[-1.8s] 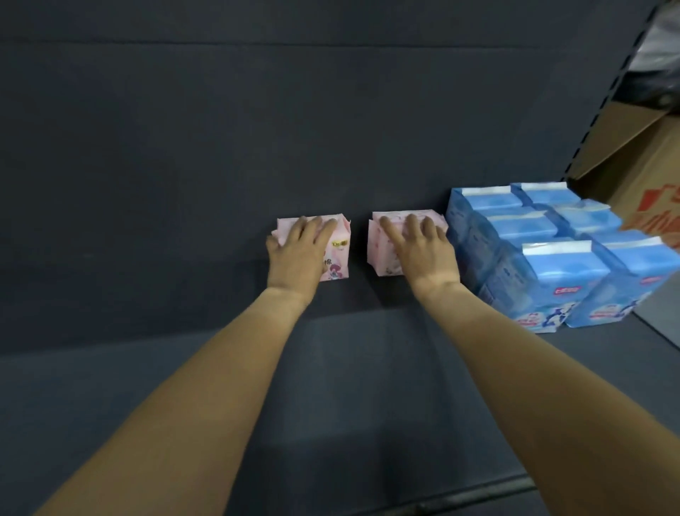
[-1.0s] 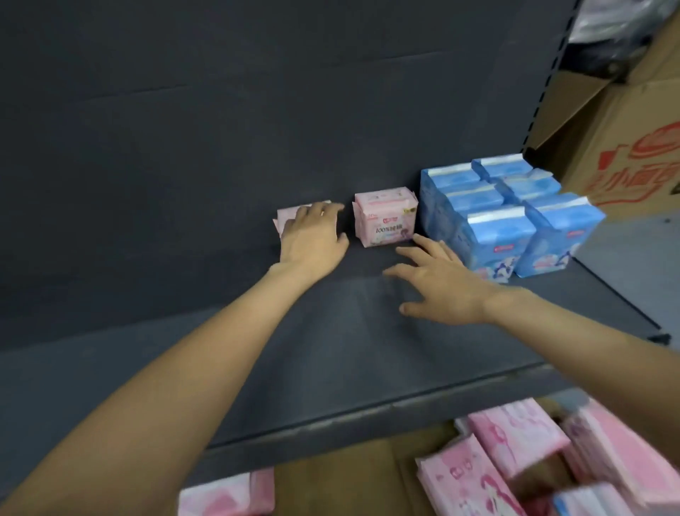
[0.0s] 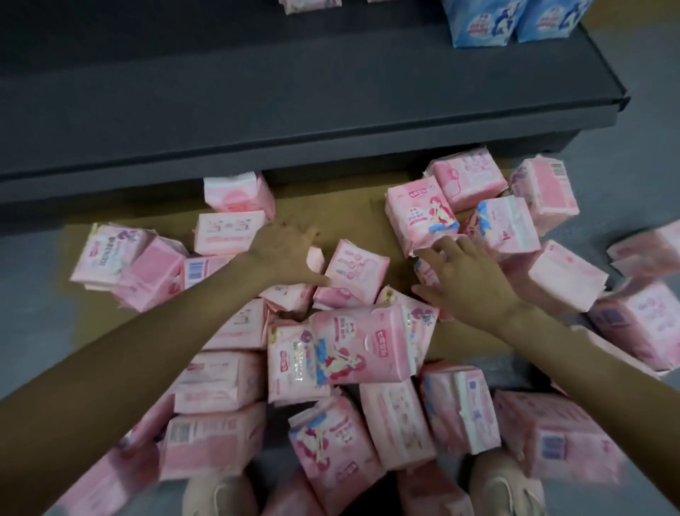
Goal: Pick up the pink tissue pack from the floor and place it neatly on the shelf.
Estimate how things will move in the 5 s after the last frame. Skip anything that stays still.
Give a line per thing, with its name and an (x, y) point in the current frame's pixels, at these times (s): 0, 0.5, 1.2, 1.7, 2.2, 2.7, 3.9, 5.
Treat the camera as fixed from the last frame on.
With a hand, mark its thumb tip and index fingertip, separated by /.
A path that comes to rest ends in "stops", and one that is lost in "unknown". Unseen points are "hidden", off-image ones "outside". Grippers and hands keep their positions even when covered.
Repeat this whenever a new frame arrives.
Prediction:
pale pink tissue pack: (297, 282) (292, 275) (300, 275) (286, 237) (302, 276) (308, 293) (276, 55) outside
pale pink tissue pack: (414, 322) (414, 322) (414, 322) (414, 322) (394, 339) (389, 333) (394, 72) outside
pink pack with line drawing: (353, 275) (340, 283) (354, 268) (345, 209) (346, 194) stops
pink pack with cartoon girl: (359, 344) (359, 344) (359, 344) (348, 263) (365, 248) stops
left hand: (333, 281)/(316, 233) (302, 282)/(294, 238) (311, 288)/(310, 244) (298, 252)/(286, 203) (305, 282)/(299, 239) (297, 275)/(311, 244) (289, 75)/(285, 10) (327, 12)/outside
right hand: (418, 292)/(425, 259) (343, 291)/(331, 252) (424, 362)/(381, 283) (371, 292)/(355, 245) (432, 343)/(388, 304) (407, 359)/(403, 313) (395, 99)/(401, 26) outside

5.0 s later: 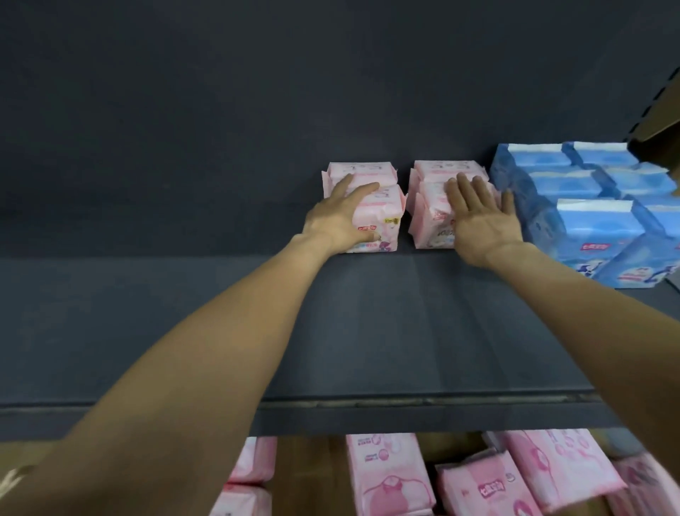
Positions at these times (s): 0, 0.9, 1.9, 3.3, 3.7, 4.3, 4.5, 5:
pale pink tissue pack: (372, 217) (364, 198) stops
pale pink tissue pack: (444, 214) hidden hidden (456, 195) stops
pale pink tissue pack: outside outside outside (349, 266) (375, 250) stops
pale pink tissue pack: outside outside outside (476, 259) (463, 245) (471, 246) stops
left hand: (378, 234)/(376, 182) outside outside (360, 293)/(364, 198) (379, 268)/(387, 206) (412, 316)/(415, 262) (496, 495)/(501, 457) outside
right hand: (466, 225)/(455, 175) outside outside (496, 284)/(490, 213) (473, 251)/(457, 208) (519, 362)/(497, 323) outside outside

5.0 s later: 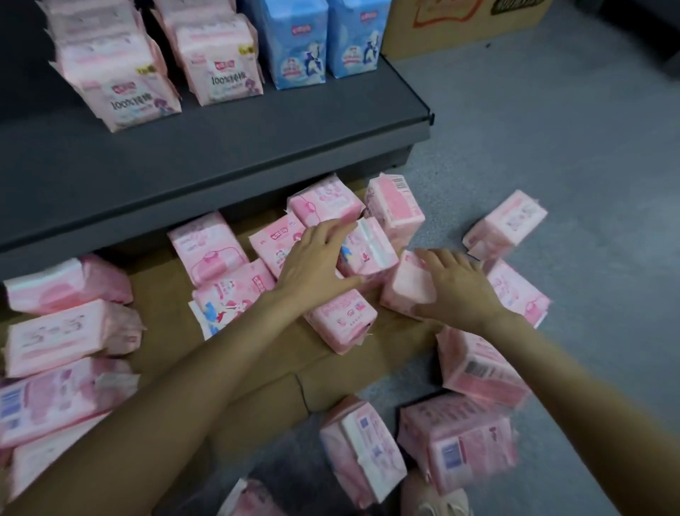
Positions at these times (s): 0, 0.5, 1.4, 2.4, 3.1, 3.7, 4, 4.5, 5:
pale pink tissue pack: (394, 209) (397, 214) (244, 245) (202, 289) (198, 293) (76, 148) (144, 111) (153, 120) (138, 116)
pale pink tissue pack: (410, 284) (426, 263) (396, 274) (299, 290) (322, 292) (217, 101) (238, 90) (236, 96) (241, 96)
left hand: (365, 276)/(353, 218) (369, 198)/(407, 174) (248, 245)/(227, 225) (191, 287)/(167, 254) (187, 324)/(171, 233) (33, 172)/outside (130, 127)/(65, 89) (128, 138)/(111, 66) (162, 149)/(134, 79)
right hand: (407, 306)/(416, 246) (417, 277)/(434, 224) (386, 289)/(414, 216) (287, 316)/(295, 225) (296, 325)/(260, 251) (197, 123)/(207, 43) (234, 113)/(239, 45) (241, 98)/(218, 46) (242, 127)/(227, 76)

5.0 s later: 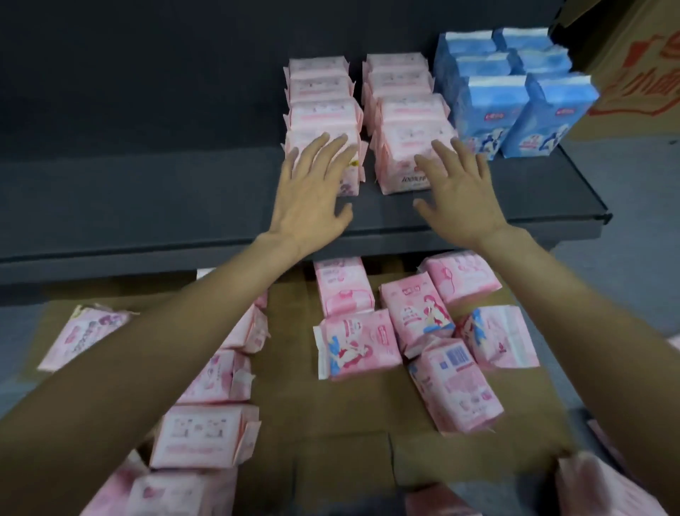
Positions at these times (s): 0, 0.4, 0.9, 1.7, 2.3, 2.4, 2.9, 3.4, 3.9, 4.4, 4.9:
pale pink tissue pack: outside outside outside outside (642, 426) (651, 461) (413, 506) outside (358, 412) (340, 437) (333, 452)
pale pink tissue pack: (606, 487) (606, 487) (606, 487) (606, 487) (606, 487) (606, 487) (606, 487) (563, 455) (473, 412) (454, 403) (453, 419)
left hand: (350, 203)/(350, 146) (361, 383)/(363, 352) (405, 373)/(410, 339) (651, 389)/(599, 337) (652, 434)/(598, 352) (627, 481)/(593, 363) (379, 510)/(412, 431) outside/(430, 452) (357, 390)/(357, 342) (350, 435)/(388, 363) (356, 451)/(383, 373)
right hand: (419, 197)/(420, 153) (447, 435)/(443, 409) (442, 504)/(445, 469) outside/(670, 356) (589, 434)/(611, 367) (602, 480)/(603, 384) (482, 475)/(480, 409) (560, 506)/(582, 440) (489, 437)/(501, 379) (464, 394)/(460, 337) (445, 414)/(454, 349)

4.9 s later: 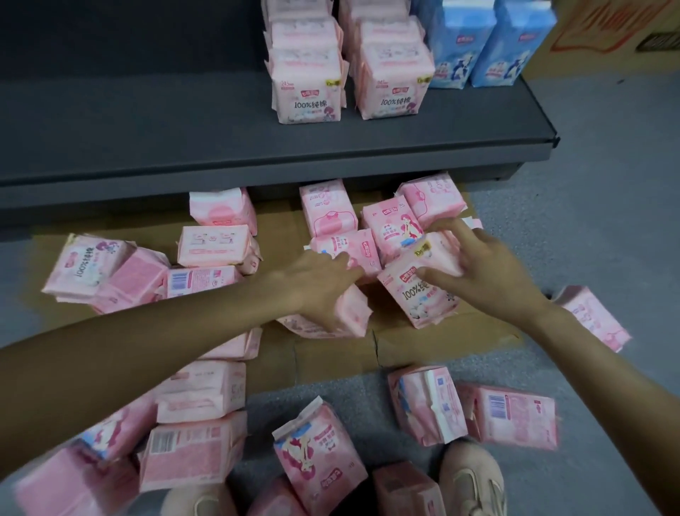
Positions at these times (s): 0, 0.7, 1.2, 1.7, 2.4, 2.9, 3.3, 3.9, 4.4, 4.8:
pale pink tissue pack: (329, 312) (108, 22) (134, 12) (154, 3) outside stops
pale pink tissue pack: (424, 279) (208, 35) (214, 15) (213, 0) outside stops
pale pink tissue pack: (201, 390) (201, 390) (201, 390) (201, 390) (201, 390) (206, 382) (216, 378) (204, 341) (209, 377) (223, 369)
pale pink tissue pack: (234, 345) (234, 345) (234, 345) (234, 345) (234, 345) (234, 345) (208, 326) (307, 308) (303, 366) (278, 352)
left hand: (345, 322)/(366, 265) (122, 60)/(69, 6) (127, 44)/outside (145, 29)/outside (198, 230)/(203, 220) (198, 417)/(176, 352) (217, 407)/(195, 348) (211, 365)/(194, 313) (223, 376)/(195, 319) (235, 375)/(213, 307)
right hand: (418, 270)/(425, 229) (221, 59)/(241, 6) (231, 23)/outside (232, 7)/outside (265, 246)/(273, 247) (253, 394)/(225, 348) (224, 351)/(213, 303) (328, 342)/(319, 291) (305, 375)/(295, 311) (287, 391)/(261, 317)

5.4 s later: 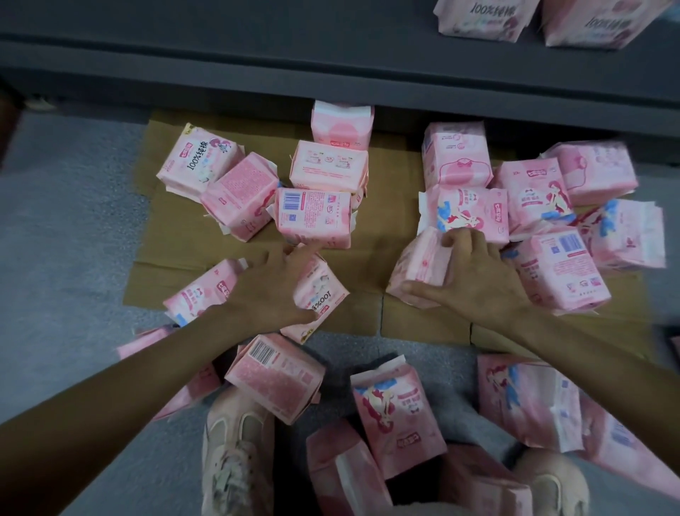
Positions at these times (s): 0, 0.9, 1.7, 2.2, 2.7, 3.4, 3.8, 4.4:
pale pink tissue pack: (310, 297) (246, 68) outside outside outside stops
pale pink tissue pack: (422, 268) (383, 118) outside outside outside stops
pale pink tissue pack: (199, 162) (199, 162) (199, 162) (199, 162) (199, 162) (206, 149) (214, 190) (213, 189)
pale pink tissue pack: (330, 168) (330, 168) (330, 168) (330, 168) (330, 168) (312, 170) (325, 209) (329, 238)
left hand: (322, 312)/(322, 234) (251, 107)/outside outside outside (227, 20)/(235, 14) (231, 174)/(184, 125) (223, 184)/(212, 152) (229, 207)/(208, 150)
right hand: (404, 287)/(446, 240) (375, 130)/(434, 55) outside outside (313, 57)/(301, 40) (290, 182)/(296, 141) (326, 220)/(321, 183) (329, 263)/(320, 212)

